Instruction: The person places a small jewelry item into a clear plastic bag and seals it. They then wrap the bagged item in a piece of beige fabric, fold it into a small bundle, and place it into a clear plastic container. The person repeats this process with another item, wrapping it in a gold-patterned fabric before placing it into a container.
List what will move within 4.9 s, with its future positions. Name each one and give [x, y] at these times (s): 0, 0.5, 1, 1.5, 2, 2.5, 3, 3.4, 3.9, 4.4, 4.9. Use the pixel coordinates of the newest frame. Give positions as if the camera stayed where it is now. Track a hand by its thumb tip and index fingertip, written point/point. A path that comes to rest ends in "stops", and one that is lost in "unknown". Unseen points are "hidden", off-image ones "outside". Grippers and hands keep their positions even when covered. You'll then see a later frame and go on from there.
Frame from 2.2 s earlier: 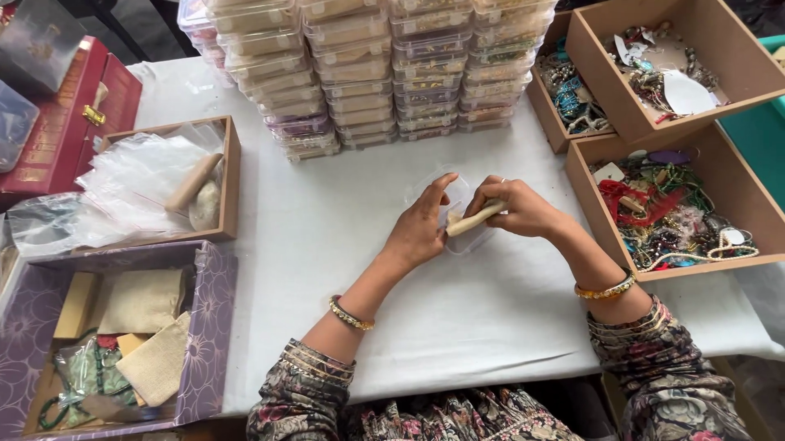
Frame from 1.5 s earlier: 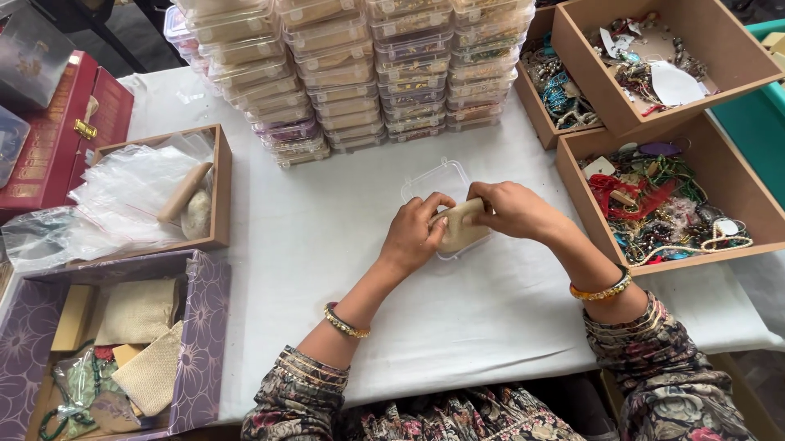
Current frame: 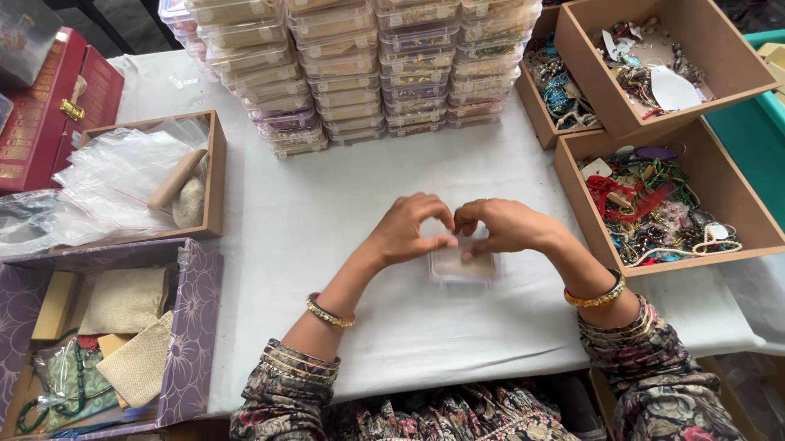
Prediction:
small clear plastic container with lid: [462, 260] [456, 234] [442, 219] [438, 219] [471, 164] outside outside [416, 115] [397, 156] [316, 175] [273, 180]
folded beige fabric pouch: [469, 258] [457, 235] [440, 218] [438, 218] [472, 162] outside [485, 9] [416, 113] [397, 155] [319, 176] [273, 180]
left hand: [456, 242]/[444, 225] [449, 267]/[454, 219] [425, 249]/[438, 198] [424, 251]/[437, 199] [418, 201]/[424, 174] [421, 204]/[428, 184] [423, 195]/[430, 178] [372, 156]/[403, 141] [385, 172]/[375, 135] [302, 169]/[290, 153] [293, 180]/[231, 160]
right hand: [467, 260]/[461, 231] [457, 230]/[457, 199] [460, 241]/[450, 208] [460, 239]/[449, 208] [495, 186]/[488, 152] outside outside [451, 126]/[419, 90] [431, 166]/[403, 137] [390, 213]/[380, 173] [395, 220]/[385, 199]

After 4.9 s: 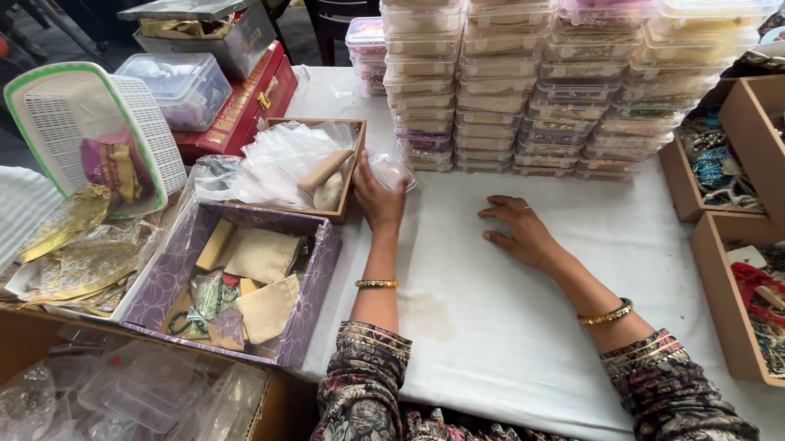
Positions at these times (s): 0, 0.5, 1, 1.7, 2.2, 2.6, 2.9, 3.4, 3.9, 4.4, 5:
small clear plastic container with lid: [391, 174] [385, 156] [385, 153] [387, 147] stops
folded beige fabric pouch: [391, 174] [385, 154] [385, 152] [389, 147] stops
pale pink bead strand: outside outside outside outside outside outside outside outside outside [612, 236] [488, 266]
left hand: [406, 179]/[364, 151] [385, 170]/[390, 159] [387, 185]/[387, 152] [377, 174]/[384, 149] [487, 252]/[489, 212] [483, 253]/[483, 218] [480, 255]/[481, 220] [480, 255]/[482, 220] [479, 254]/[480, 220] [496, 235]/[512, 221] [486, 238]/[495, 221]
right hand: [485, 236]/[480, 215] [487, 239]/[483, 221] [488, 239]/[484, 221] [488, 238]/[485, 221] [493, 251]/[489, 224] [606, 306]/[595, 272] outside outside outside [684, 192]/[688, 182] [517, 256]/[512, 238]

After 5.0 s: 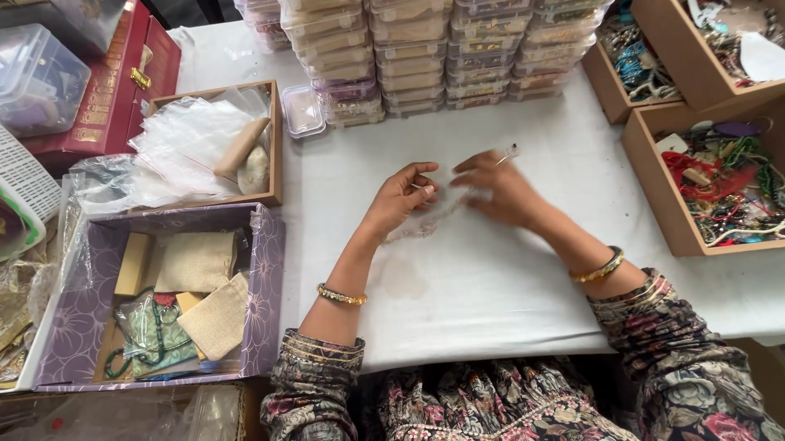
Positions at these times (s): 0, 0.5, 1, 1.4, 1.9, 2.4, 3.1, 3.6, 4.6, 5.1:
pale pink bead strand: [439, 214] [463, 179] [450, 154] [437, 187] [454, 208] [454, 203] [430, 169] [446, 179] [456, 199] [456, 199]
left hand: [431, 188]/[437, 168] [446, 211]/[460, 194] [378, 156]/[390, 175] [396, 167]/[400, 142] [445, 203]/[464, 193] [442, 203]/[462, 217] [395, 162]/[429, 140] [422, 176]/[448, 160] [444, 199]/[445, 191] [445, 200]/[450, 182]
right hand: [465, 198]/[456, 181] [483, 158]/[480, 165] [498, 141]/[493, 148] [462, 201]/[454, 194] [457, 203]/[452, 198] [466, 196]/[466, 186] [458, 210]/[452, 197] [463, 203]/[461, 197] [483, 172]/[447, 192] [483, 172]/[442, 187]

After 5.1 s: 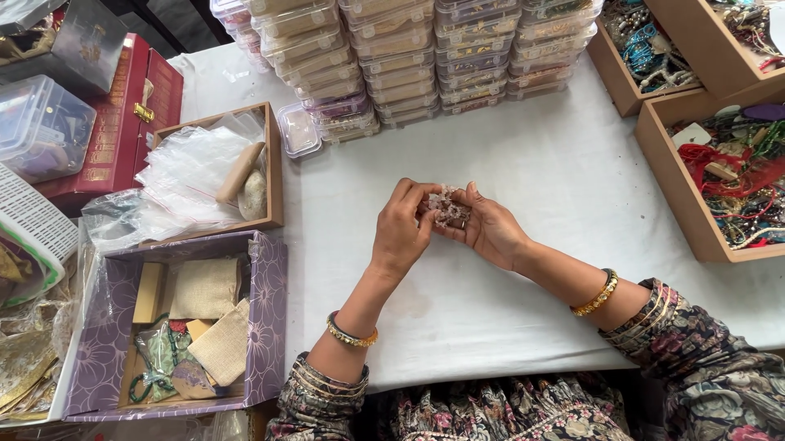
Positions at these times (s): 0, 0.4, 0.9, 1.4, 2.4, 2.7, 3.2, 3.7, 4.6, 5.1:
pale pink bead strand: [446, 208] [447, 213] [452, 215] [455, 213] [452, 226] [453, 227] [454, 229] [452, 228] [502, 159] [496, 168]
small clear zip bag: hidden hidden hidden hidden hidden hidden [203, 166] [189, 163] [456, 196] [464, 188]
left hand: [436, 209]/[439, 191] [424, 205]/[442, 183] [437, 213]/[446, 204] [432, 220]/[453, 197] [180, 179]/[149, 166] [173, 180]/[164, 173] [181, 161]/[202, 183] [130, 144]/[157, 163] [472, 222]/[481, 188] [460, 210]/[470, 186]
right hand: [473, 179]/[434, 195] [472, 179]/[429, 193] [476, 177]/[431, 192] [468, 179]/[433, 194] [446, 228]/[436, 222] [446, 229]/[435, 225] [447, 231]/[437, 227] [443, 230]/[433, 228] [507, 151]/[497, 148] [494, 161]/[487, 159]

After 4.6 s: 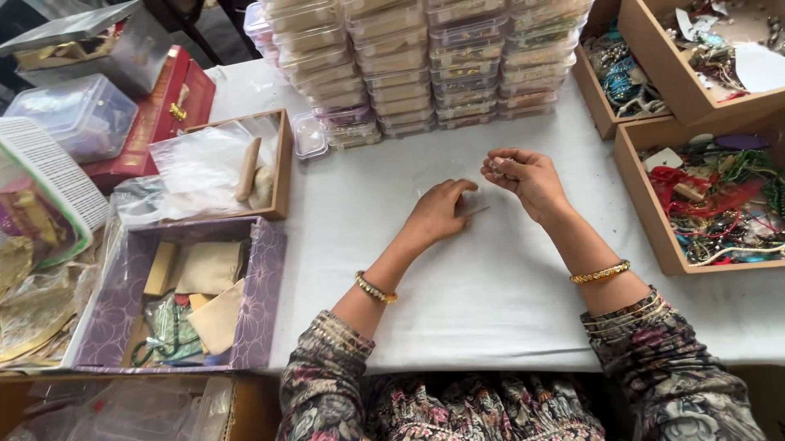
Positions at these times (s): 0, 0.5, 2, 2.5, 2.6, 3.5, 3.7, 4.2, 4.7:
pale pink bead strand: [497, 164] [491, 173] [475, 189] [469, 194] [468, 196] [462, 193] [459, 198] [438, 200] [455, 198]
small clear zip bag: [451, 196] [460, 190] [451, 181] [452, 188] [453, 188] [453, 194] [452, 195] [443, 195] [458, 178]
left hand: [465, 221]/[475, 190] [456, 210]/[466, 188] [464, 199]/[469, 181] [446, 179]/[448, 163] [448, 182]/[450, 166] [453, 183]/[457, 163] [454, 186]/[460, 164] [436, 167]/[442, 149] [451, 173]/[458, 172]
right hand: [501, 157]/[493, 154] [489, 165]/[483, 163] [468, 193]/[467, 183] [467, 204]/[465, 193] [469, 205]/[466, 194] [465, 196]/[468, 185] [469, 193]/[467, 191] [465, 200]/[460, 191] [471, 179]/[483, 139]

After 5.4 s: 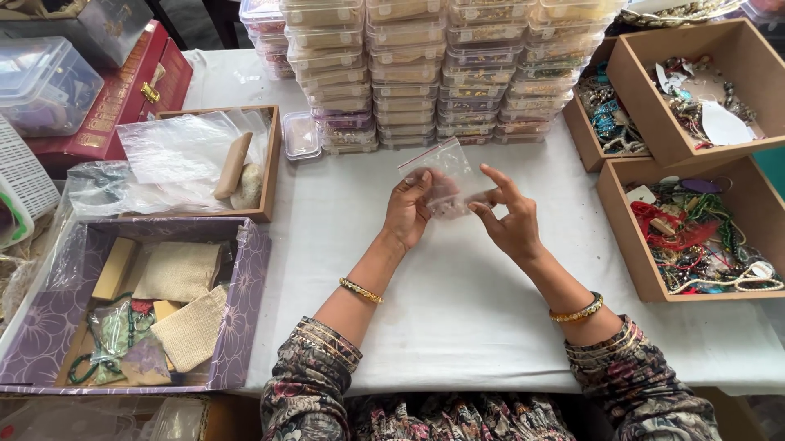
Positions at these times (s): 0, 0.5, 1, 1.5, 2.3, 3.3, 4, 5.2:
pale pink bead strand: [446, 203] [452, 220] [456, 215] [463, 217] [450, 210] [466, 221] [459, 216] [457, 222]
small clear zip bag: [439, 179] [455, 197] [463, 199] [464, 207] [454, 197] [465, 209] [459, 205] [455, 218]
left hand: [426, 174]/[436, 176] [448, 190]/[448, 185] [451, 199]/[453, 185] [466, 211]/[461, 193] [451, 187]/[452, 185] [473, 206]/[464, 188] [460, 199]/[454, 200] [452, 221]/[444, 198]
right hand: [469, 205]/[485, 166] [467, 204]/[485, 172] [476, 204]/[475, 183] [476, 196]/[481, 196] [475, 199]/[480, 198] [471, 203]/[477, 188] [472, 205]/[474, 197] [461, 232]/[460, 208]

